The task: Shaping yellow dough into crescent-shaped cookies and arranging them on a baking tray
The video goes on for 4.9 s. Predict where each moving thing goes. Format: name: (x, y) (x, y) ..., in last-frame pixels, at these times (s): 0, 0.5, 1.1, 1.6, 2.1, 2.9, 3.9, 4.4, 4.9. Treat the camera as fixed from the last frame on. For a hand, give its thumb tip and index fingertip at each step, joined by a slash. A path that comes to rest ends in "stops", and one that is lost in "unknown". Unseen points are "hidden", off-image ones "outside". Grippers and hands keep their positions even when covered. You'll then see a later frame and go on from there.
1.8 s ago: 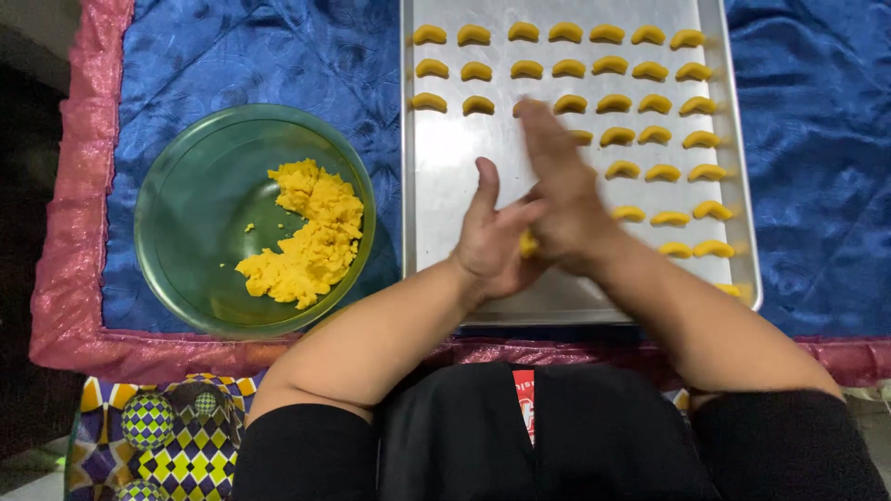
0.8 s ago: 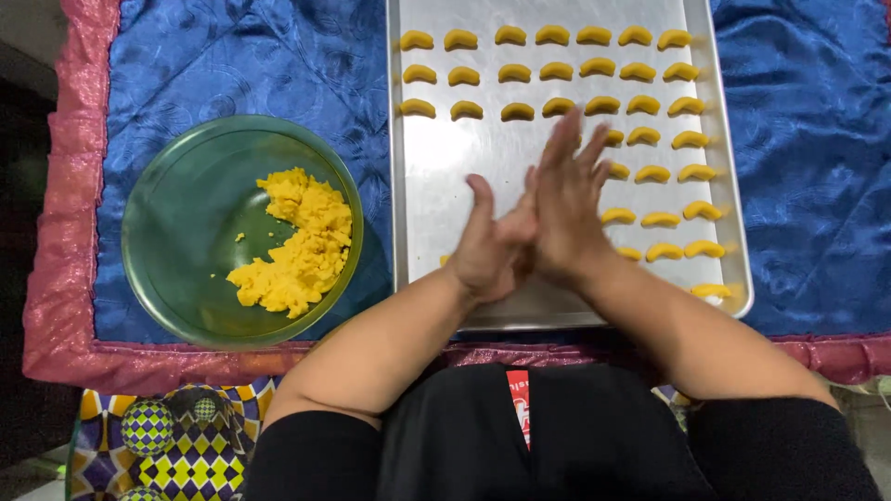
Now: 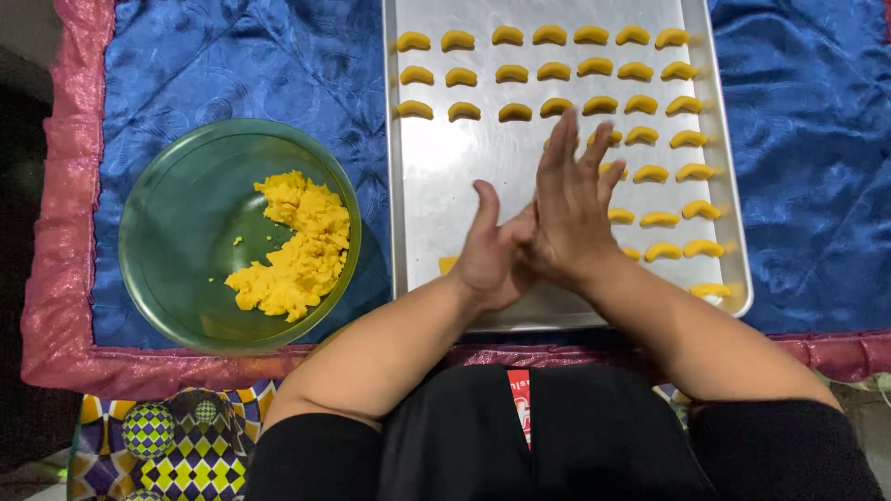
left hand: (468, 175)/(571, 177) (461, 175)/(501, 157) (465, 194)/(549, 174) (477, 190)/(568, 183) (475, 186)/(553, 177) (454, 182)/(535, 178) (466, 191)/(553, 173) (484, 201)/(573, 191) (485, 171)/(539, 135)
right hand: (503, 238)/(561, 127) (469, 321)/(473, 189) (512, 202)/(560, 137) (485, 229)/(544, 144) (467, 341)/(482, 207) (476, 348)/(466, 223) (537, 216)/(576, 131) (529, 220)/(577, 123) (475, 298)/(511, 173)

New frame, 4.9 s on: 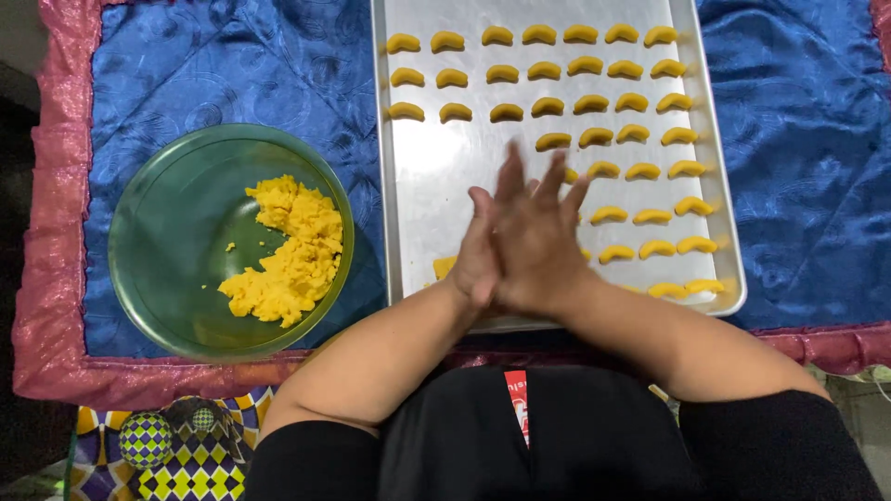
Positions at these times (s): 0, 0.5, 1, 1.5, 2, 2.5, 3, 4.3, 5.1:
left hand: (478, 169)/(532, 133) (457, 178)/(542, 171) (447, 187)/(536, 162) (460, 180)/(555, 159) (474, 184)/(566, 176) (459, 176)/(519, 158) (438, 171)/(518, 151) (453, 188)/(553, 165) (442, 182)/(525, 159)
right hand: (471, 297)/(505, 171) (469, 355)/(459, 238) (478, 302)/(512, 193) (494, 221)/(555, 125) (500, 224)/(545, 124) (459, 330)/(481, 234) (458, 302)/(501, 179) (479, 217)/(522, 108) (513, 247)/(555, 112)

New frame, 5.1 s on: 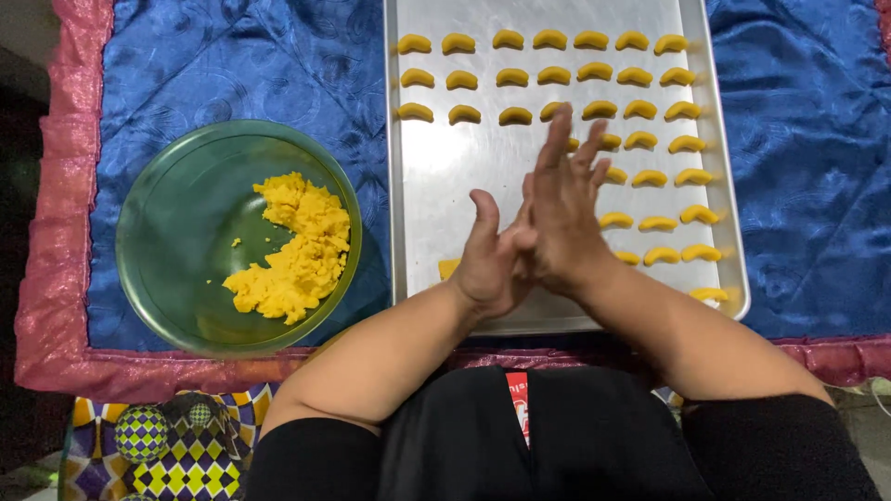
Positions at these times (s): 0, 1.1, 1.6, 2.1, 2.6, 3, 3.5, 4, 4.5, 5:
small yellow dough piece: hidden hidden hidden (506, 262) hidden hidden hidden (504, 231) (504, 205) (485, 200)
left hand: (455, 185)/(536, 164) (457, 196)/(556, 141) (447, 192)/(528, 153) (437, 178)/(534, 166) (449, 177)/(550, 160) (461, 340)/(457, 167) (439, 177)/(546, 167) (412, 165)/(497, 153) (387, 142)/(405, 126) (409, 144)/(426, 128)
right hand: (524, 252)/(568, 119) (497, 192)/(554, 142) (463, 240)/(556, 116) (472, 250)/(504, 132) (457, 357)/(447, 216) (477, 251)/(511, 139) (463, 264)/(497, 165) (495, 235)/(492, 192) (496, 219)/(489, 190) (472, 293)/(463, 268)

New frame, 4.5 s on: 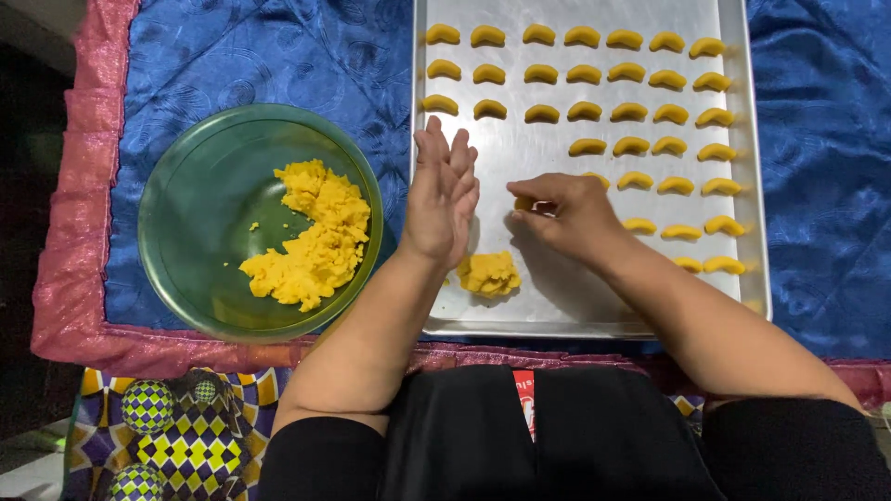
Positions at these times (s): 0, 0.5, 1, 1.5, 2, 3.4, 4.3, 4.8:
small yellow dough piece: (525, 203) (503, 198) stops
small yellow dough piece: hidden hidden (514, 248) (495, 237) (488, 219) (531, 245) (492, 216) hidden
left hand: (415, 133)/(430, 118) (435, 136)/(451, 120) (481, 151)/(497, 138) (490, 166)/(532, 172) (464, 150)/(517, 142) (483, 176)/(566, 193) (439, 151)/(519, 137) (442, 183)/(533, 165)
right hand: (516, 217)/(511, 188) (487, 291)/(480, 265) (515, 263)/(500, 243) (496, 243)/(497, 225) (532, 255)/(523, 231) (528, 262)/(537, 215) (497, 300)/(479, 287) (484, 355)/(464, 241)

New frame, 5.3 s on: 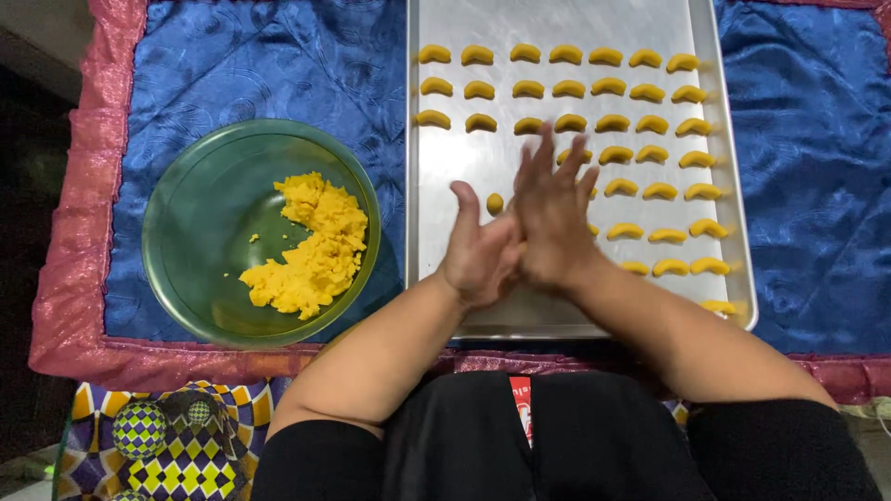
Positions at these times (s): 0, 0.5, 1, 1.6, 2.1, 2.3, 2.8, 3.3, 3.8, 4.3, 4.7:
left hand: (449, 180)/(553, 177) (487, 189)/(574, 195) (467, 185)/(549, 184) (461, 178)/(553, 181) (463, 189)/(557, 203) (446, 181)/(552, 186) (477, 182)/(553, 163) (462, 187)/(543, 197) (436, 259)/(509, 152) (450, 185)/(536, 179) (464, 175)/(547, 180)
right hand: (499, 243)/(529, 146) (520, 202)/(544, 129) (461, 346)/(481, 239) (504, 235)/(567, 136) (506, 256)/(526, 143) (535, 216)/(544, 120) (473, 302)/(492, 179) (451, 346)/(467, 214) (457, 362)/(460, 246) (469, 321)/(484, 221) (471, 342)/(469, 229)

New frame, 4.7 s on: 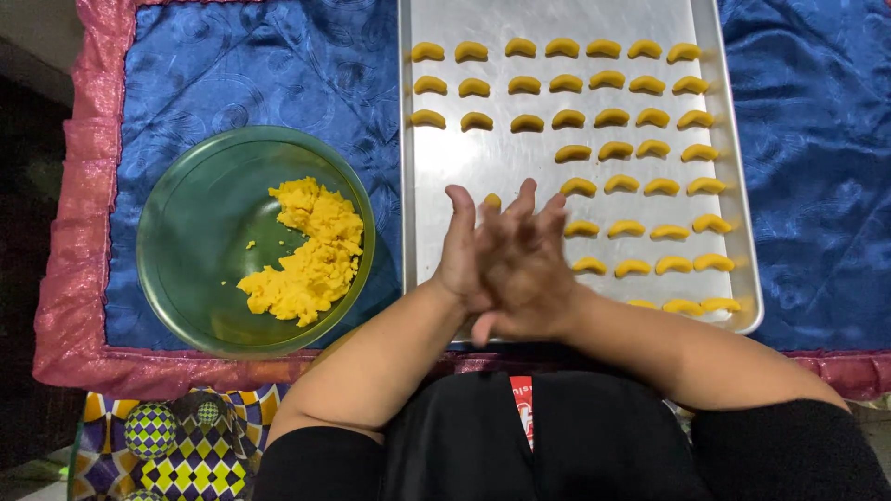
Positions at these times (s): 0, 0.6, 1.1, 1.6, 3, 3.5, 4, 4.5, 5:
left hand: (460, 180)/(547, 182) (464, 193)/(565, 191) (450, 190)/(534, 182) (431, 267)/(498, 152) (447, 191)/(539, 170) (444, 203)/(535, 181) (440, 189)/(534, 186) (454, 194)/(526, 155) (439, 188)/(525, 175)
right hand: (472, 349)/(468, 234) (489, 247)/(548, 126) (465, 292)/(488, 197) (462, 371)/(447, 264) (515, 250)/(523, 174) (508, 254)/(548, 131) (445, 308)/(485, 172) (459, 375)/(444, 251) (470, 351)/(470, 242)

